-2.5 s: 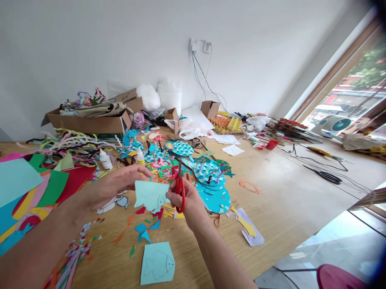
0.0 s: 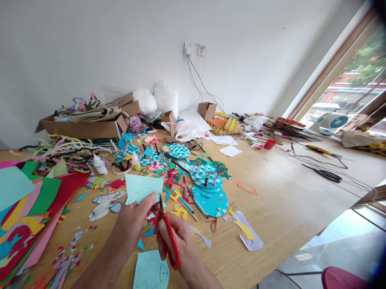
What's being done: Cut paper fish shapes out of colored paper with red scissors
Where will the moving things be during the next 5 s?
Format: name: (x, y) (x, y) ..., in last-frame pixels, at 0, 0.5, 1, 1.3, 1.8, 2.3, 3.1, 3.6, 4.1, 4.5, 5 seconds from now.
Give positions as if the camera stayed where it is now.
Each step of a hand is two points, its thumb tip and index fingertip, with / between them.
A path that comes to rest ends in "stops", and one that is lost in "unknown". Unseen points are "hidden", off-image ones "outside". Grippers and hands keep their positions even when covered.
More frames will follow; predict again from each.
red-handled scissors: (169, 230) (171, 231) (172, 233) (172, 233) (175, 235) (175, 235) (177, 237) (177, 238) stops
light blue paper with fish drawing: (144, 191) (146, 191) (148, 190) (149, 189) (150, 192) (151, 193) (152, 195) (153, 196) (153, 196) stops
right hand: (159, 216)/(160, 239) (161, 217)/(161, 238) (160, 222)/(169, 245) (160, 223)/(169, 244) (162, 224)/(166, 245) (164, 225)/(172, 246) (162, 230)/(168, 248) (164, 231)/(173, 248) (165, 231)/(174, 249) (162, 233)/(173, 251) (165, 232)/(176, 252)

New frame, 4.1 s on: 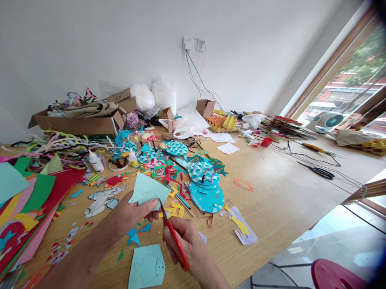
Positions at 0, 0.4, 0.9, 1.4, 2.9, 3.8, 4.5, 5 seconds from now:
light blue paper with fish drawing: (149, 193) (149, 193) (150, 195) (151, 196) (154, 195) (155, 197) (158, 198) (161, 201)
left hand: (160, 198)/(157, 207) (157, 198)/(154, 204) (158, 201)/(153, 211) (157, 200)/(150, 204) (161, 202)/(155, 203) (161, 201)/(151, 210) (163, 200)/(155, 209) (166, 204)/(157, 215)
right hand: (161, 227)/(169, 244) (158, 229)/(168, 246) (161, 228)/(172, 247) (161, 230)/(169, 249) (164, 229)/(173, 245) (164, 226)/(176, 246) (164, 228)/(173, 247) (169, 225)/(167, 244)

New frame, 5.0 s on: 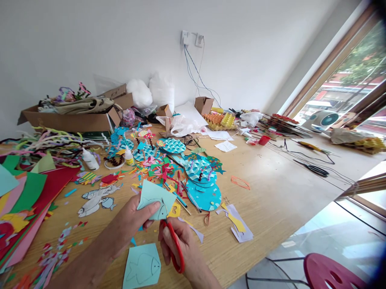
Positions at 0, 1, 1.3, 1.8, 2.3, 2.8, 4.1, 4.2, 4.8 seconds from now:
left hand: (161, 203)/(151, 214) (161, 203)/(153, 212) (160, 202)/(153, 210) (163, 203)/(154, 214) (163, 202)/(156, 211) (160, 203)/(154, 214) (166, 206)/(161, 213) (166, 206)/(162, 212) (164, 203)/(156, 217)
right hand: (163, 225)/(162, 243) (161, 229)/(168, 247) (161, 229)/(167, 246) (162, 227)/(168, 245) (161, 228)/(170, 248) (161, 230)/(165, 249) (164, 230)/(176, 248) (164, 231)/(177, 247) (162, 230)/(168, 247)

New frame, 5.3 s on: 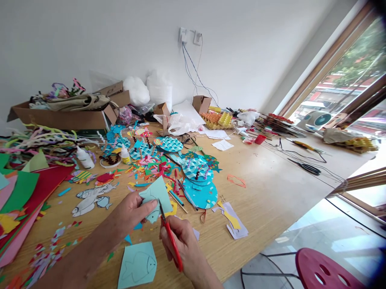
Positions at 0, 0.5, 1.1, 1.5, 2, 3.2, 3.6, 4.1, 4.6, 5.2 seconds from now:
light blue paper with fish drawing: (155, 200) (155, 200) (155, 202) (155, 204) (154, 206) (154, 206) stops
right hand: (160, 229)/(167, 243) (159, 229)/(168, 245) (158, 230)/(166, 246) (157, 228)/(168, 250) stops

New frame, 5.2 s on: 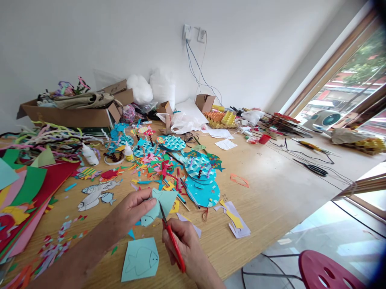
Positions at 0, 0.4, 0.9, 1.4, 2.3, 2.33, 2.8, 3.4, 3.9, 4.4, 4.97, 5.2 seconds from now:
red-handled scissors: (171, 234) (170, 235) (169, 236) (169, 237) (170, 236) (170, 236) (170, 237) (170, 238) (170, 240) (165, 240) (155, 237) (154, 237)
light blue paper with fish drawing: (157, 206) (156, 207) (155, 207) (155, 207) (155, 208) (155, 208) (155, 209) (153, 212) (150, 210) (147, 198) stops
left hand: (161, 199)/(156, 211) (161, 200)/(156, 212) (159, 201)/(159, 211) (160, 200)/(157, 210) (160, 202)/(159, 211) (161, 202)/(160, 211) (161, 202)/(162, 212) (159, 197)/(154, 208) (158, 193)/(153, 201) (150, 187)/(147, 192) (149, 189)/(146, 194) (147, 189)/(143, 194)
right hand: (158, 229)/(170, 247) (157, 230)/(168, 248) (156, 229)/(168, 248) (157, 229)/(168, 248) (157, 230)/(166, 249) (157, 230)/(166, 249) (157, 231)/(169, 249) (158, 230)/(168, 250) (163, 229)/(155, 252) (154, 231)/(155, 254) (146, 221)/(145, 243) (145, 220)/(143, 240)

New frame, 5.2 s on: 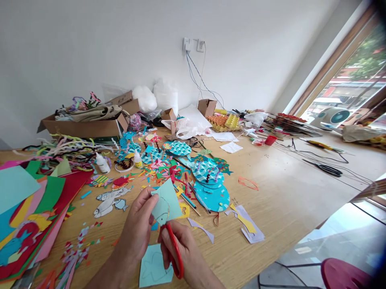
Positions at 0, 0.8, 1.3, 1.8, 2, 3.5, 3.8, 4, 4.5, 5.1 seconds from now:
red-handled scissors: (171, 241) (177, 241) (179, 242) (180, 243) (180, 243) (182, 248) (182, 248) (180, 248) (174, 239) (185, 205)
light blue paper with fish drawing: (163, 205) (171, 207) (172, 207) (173, 208) (173, 208) (176, 215) (173, 218) (172, 219) (163, 222) (143, 212)
left hand: (161, 194)/(157, 199) (167, 199)/(167, 203) (168, 200)/(166, 206) (169, 201)/(164, 209) (168, 200)/(165, 208) (172, 204)/(170, 212) unknown
right hand: (162, 224)/(160, 245) (167, 224)/(166, 247) (168, 223)/(162, 247) (165, 226)/(167, 249) (165, 227)/(164, 248) (168, 226)/(162, 250) (168, 226)/(168, 248) (168, 226)/(168, 250) (165, 220)/(166, 249) (164, 215)/(172, 210)

